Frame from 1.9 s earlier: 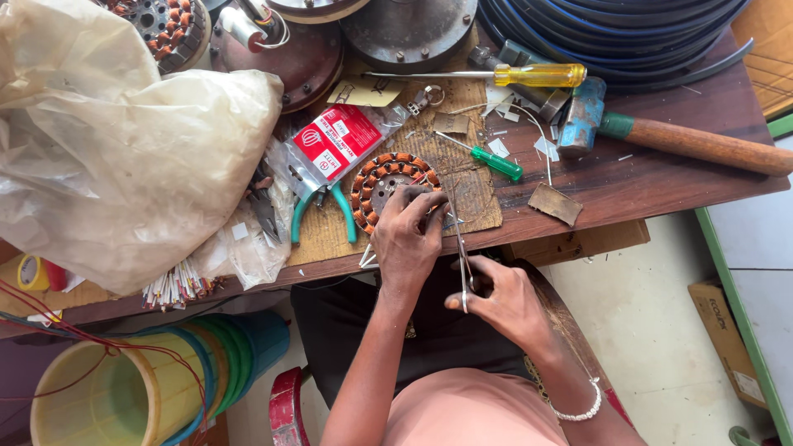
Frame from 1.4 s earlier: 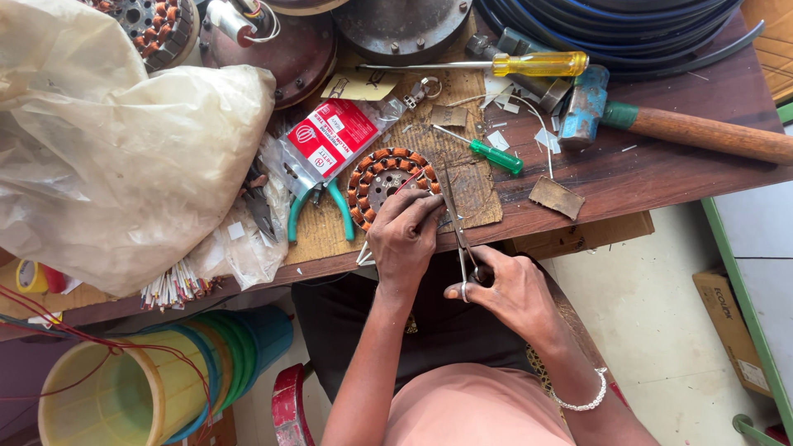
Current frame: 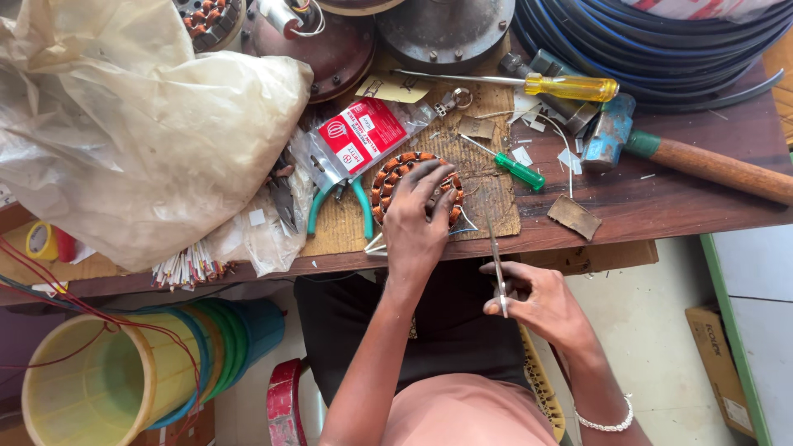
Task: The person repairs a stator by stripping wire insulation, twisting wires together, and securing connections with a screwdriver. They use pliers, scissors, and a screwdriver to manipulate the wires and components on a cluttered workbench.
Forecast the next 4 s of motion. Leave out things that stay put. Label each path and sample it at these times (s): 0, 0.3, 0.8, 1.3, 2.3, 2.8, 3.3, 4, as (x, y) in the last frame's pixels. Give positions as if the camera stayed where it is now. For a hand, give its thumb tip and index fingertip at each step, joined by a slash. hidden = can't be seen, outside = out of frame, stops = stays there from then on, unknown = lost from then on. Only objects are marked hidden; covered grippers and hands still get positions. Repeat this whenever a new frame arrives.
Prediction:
steel scissors: (496, 254) (503, 240) (487, 211) (483, 210) (481, 208) (484, 213) (549, 157) (493, 131)
copper-wound stator with lead wires: (415, 195) (412, 195) (415, 193) (414, 194) (413, 196) (410, 196) (412, 197) (398, 202)
left hand: (454, 191)/(450, 163) (455, 183)/(453, 172) (450, 189)/(450, 180) (447, 189)/(448, 177) (449, 190)/(450, 181) (448, 187)/(447, 179) (452, 188)/(449, 171) (371, 269)/(349, 253)
right hand: (487, 308)/(487, 269) (493, 295)/(512, 269) (490, 275)/(513, 239) (487, 268)/(519, 234) (490, 268)/(521, 235) (498, 265)/(520, 245) (551, 208)/(586, 160) (497, 168)/(513, 145)

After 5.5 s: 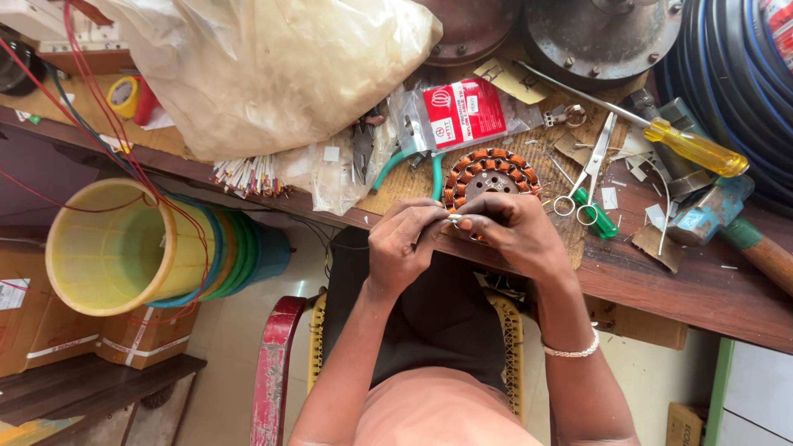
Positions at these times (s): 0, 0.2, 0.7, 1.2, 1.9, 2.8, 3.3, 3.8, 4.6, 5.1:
left hand: (443, 218)/(441, 212) (442, 220)/(440, 214) (443, 221)/(441, 224) (462, 236)/(463, 220) (444, 219)/(455, 218) (442, 234)/(438, 230) (449, 231)/(444, 246) (447, 231)/(446, 251) (454, 245)/(444, 249) (446, 253)/(446, 253)
right hand: (462, 222)/(459, 218) (457, 225)/(461, 214) (456, 224)/(461, 216) (470, 230)/(473, 220) (467, 232)/(471, 223) (459, 242)/(466, 232) (461, 243)/(471, 234) (457, 246)/(464, 233) (457, 246)/(472, 240) (451, 255)/(456, 240)

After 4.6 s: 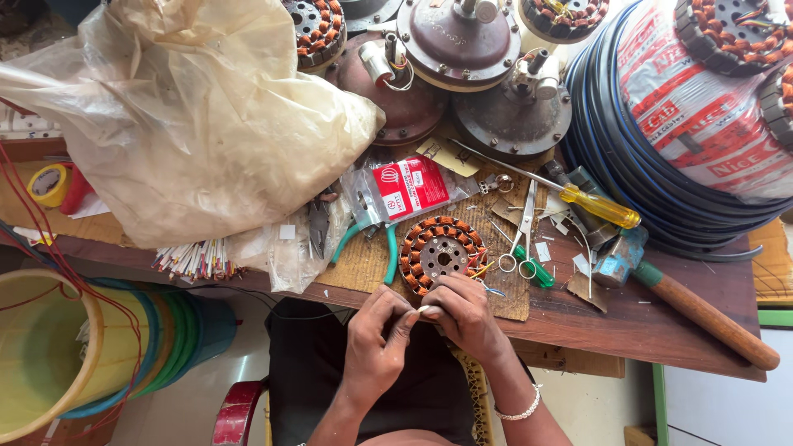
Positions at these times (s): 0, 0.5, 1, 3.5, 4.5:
left hand: (415, 311)/(406, 317) (408, 318)/(408, 318) (414, 317)/(410, 316) (246, 265)/(252, 253) (167, 338)/(191, 320)
right hand: (418, 311)/(431, 303) (414, 321)/(417, 306) (419, 310)/(425, 306) (408, 350)/(416, 356) (273, 402)/(268, 364)

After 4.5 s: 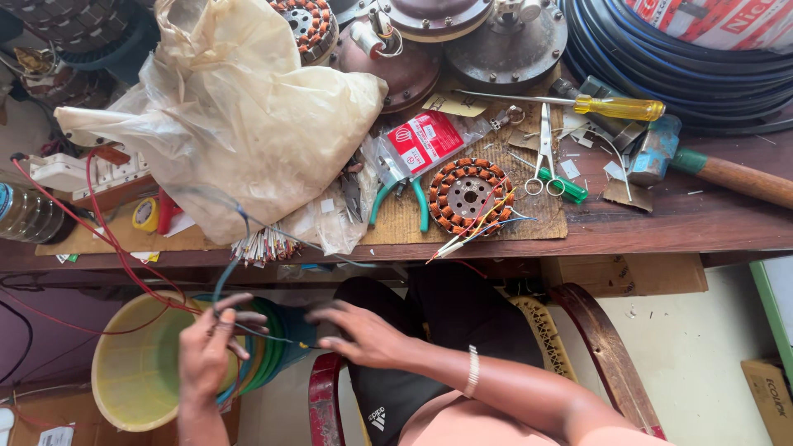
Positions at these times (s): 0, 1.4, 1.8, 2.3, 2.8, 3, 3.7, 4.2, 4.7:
thin grey test wire: (242, 235) (395, 305) (394, 327) (444, 366) (470, 355) (466, 355) (472, 309) (463, 306) (454, 319)
left hand: (225, 311)/(242, 296) (350, 334)/(361, 331) (401, 339)/(412, 340) (435, 359)/(439, 366) (350, 353)/(399, 373) (326, 388)/(373, 417) (434, 307)/(436, 299) (429, 314)/(431, 301) (449, 318)/(443, 318)
right hand: (321, 349)/(311, 320) (452, 366)/(443, 342) (548, 303)/(507, 276) (554, 309)/(541, 298) (542, 296)/(533, 283) (552, 299)/(540, 284) (521, 316)/(512, 309) (500, 317)/(490, 306) (458, 328)/(454, 304)

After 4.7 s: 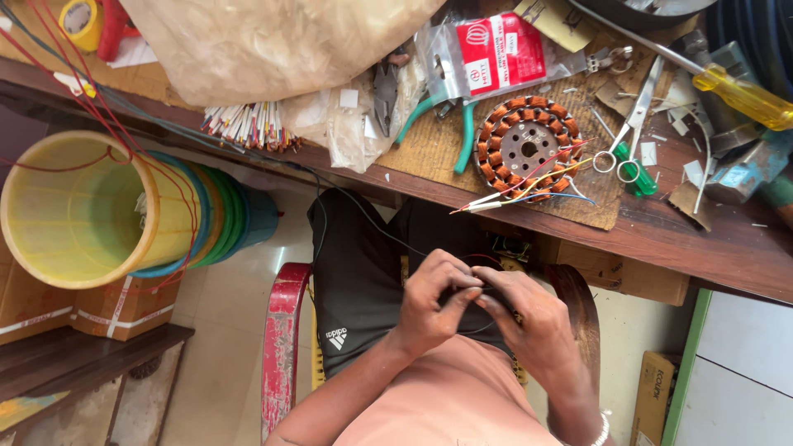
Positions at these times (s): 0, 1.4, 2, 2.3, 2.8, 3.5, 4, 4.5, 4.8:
copper-wound stator with lead wires: (528, 149) (535, 148) (535, 145) (535, 145) (544, 149) stops
thin grey test wire: (481, 287) (490, 257) (502, 260) (512, 301) (528, 309) (519, 311) (508, 260) (516, 257) (527, 302)
left hand: (475, 285)/(469, 283) (461, 214)/(459, 198) (465, 215)/(449, 182) (464, 217)/(454, 196) (490, 220)/(490, 217) (481, 215)/(475, 196) (463, 203)/(462, 177) (487, 211)/(479, 203) (472, 207)/(465, 217)
right hand: (480, 298)/(485, 271) (493, 205)/(494, 188) (491, 204)/(496, 191) (492, 204)/(498, 191) (493, 214)/(499, 198) (490, 219)/(496, 205) (480, 211)/(489, 199) stops

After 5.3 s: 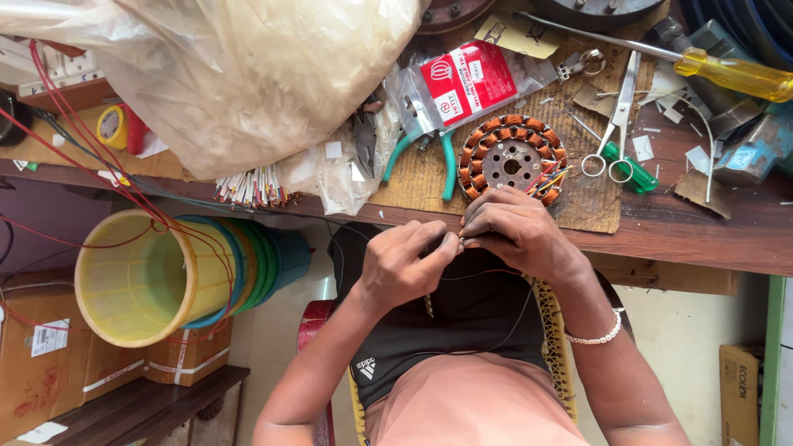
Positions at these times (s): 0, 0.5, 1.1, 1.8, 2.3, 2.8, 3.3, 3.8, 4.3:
copper-wound stator with lead wires: (512, 165) (507, 166) (508, 160) (506, 162) (506, 162) (506, 162) (506, 162) (498, 172) (496, 165)
thin grey test wire: (520, 312) (515, 309) (512, 313) (510, 270) stops
test lead with red and yellow taped clip: (492, 270) (492, 270) (492, 270) (492, 270) (495, 258) (525, 340) (579, 376) (613, 263) (601, 229)
left hand: (455, 245)/(451, 235) (450, 249)/(440, 232) (425, 232)/(429, 244) (431, 279)/(425, 277) (471, 267)/(473, 267) (481, 372)/(486, 362) (504, 238)/(497, 230) (553, 161)/(555, 151) (552, 162)/(546, 154)
right hand: (464, 244)/(469, 230) (459, 247)/(465, 232) (475, 253)/(483, 232) (546, 306)/(541, 302) (542, 315)/(533, 306) (548, 287)/(541, 295) (621, 345)/(603, 315) (671, 206)/(656, 188) (570, 157)/(571, 143)

